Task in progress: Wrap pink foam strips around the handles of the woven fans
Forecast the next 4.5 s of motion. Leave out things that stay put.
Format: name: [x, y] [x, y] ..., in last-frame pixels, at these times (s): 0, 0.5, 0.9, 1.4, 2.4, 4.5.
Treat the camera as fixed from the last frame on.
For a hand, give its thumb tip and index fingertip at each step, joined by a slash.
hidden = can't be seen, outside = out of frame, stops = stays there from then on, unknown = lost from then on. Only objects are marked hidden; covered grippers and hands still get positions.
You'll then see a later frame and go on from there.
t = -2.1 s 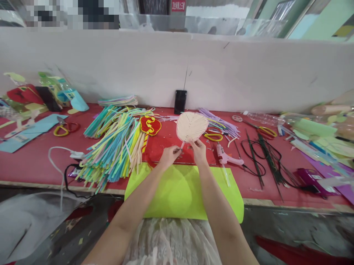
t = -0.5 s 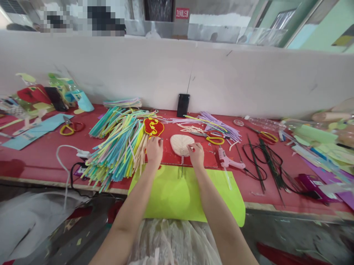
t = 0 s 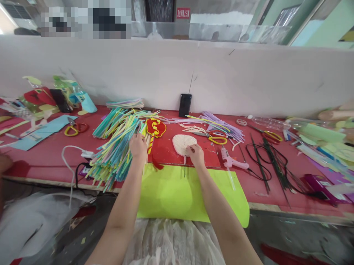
left hand: [143, 139]/[144, 137] [147, 139]/[149, 136] [143, 145]/[142, 142] [149, 148]/[147, 143] stops
right hand: [188, 147]/[187, 149] [189, 147]/[187, 149] [175, 146]/[172, 145] [151, 138]/[146, 137] [141, 129]/[144, 128] [184, 128]/[186, 130]

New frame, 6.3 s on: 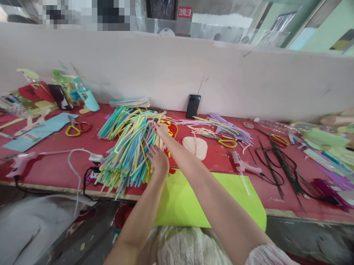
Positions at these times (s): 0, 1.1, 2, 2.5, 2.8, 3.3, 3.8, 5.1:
pink foam strip: [158, 140] [203, 155] stops
left hand: [159, 152]/[155, 146] [160, 153]/[156, 145] [156, 150]/[159, 143] [152, 148]/[156, 144] unknown

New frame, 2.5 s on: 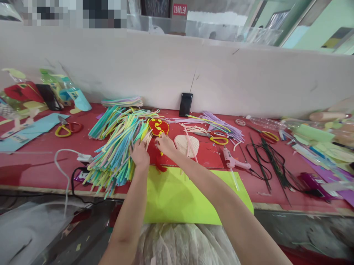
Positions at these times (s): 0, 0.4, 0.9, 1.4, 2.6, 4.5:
right hand: [156, 143]/[156, 142] [151, 146]/[149, 147] [145, 130]/[141, 131] [139, 129]/[139, 129] [140, 132]/[140, 131] [212, 118]/[213, 117]

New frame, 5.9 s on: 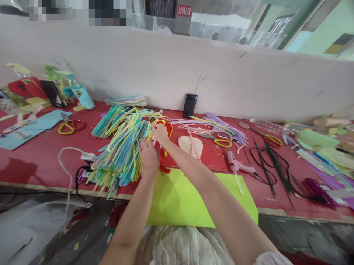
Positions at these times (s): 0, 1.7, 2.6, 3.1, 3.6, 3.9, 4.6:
left hand: [152, 147]/[154, 142] [162, 152]/[167, 146] [162, 151]/[167, 146] stops

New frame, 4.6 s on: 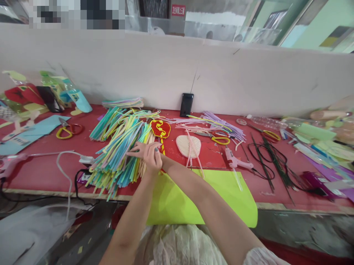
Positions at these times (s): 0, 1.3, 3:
right hand: [152, 149]/[160, 148] [128, 166]/[139, 171] [146, 152]/[155, 147]

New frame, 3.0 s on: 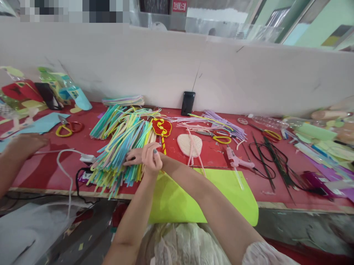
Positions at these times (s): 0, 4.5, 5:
left hand: [155, 151]/[160, 146] [185, 167]/[187, 155] unknown
right hand: [148, 151]/[158, 146] [140, 159]/[139, 158] [141, 160]/[142, 158]

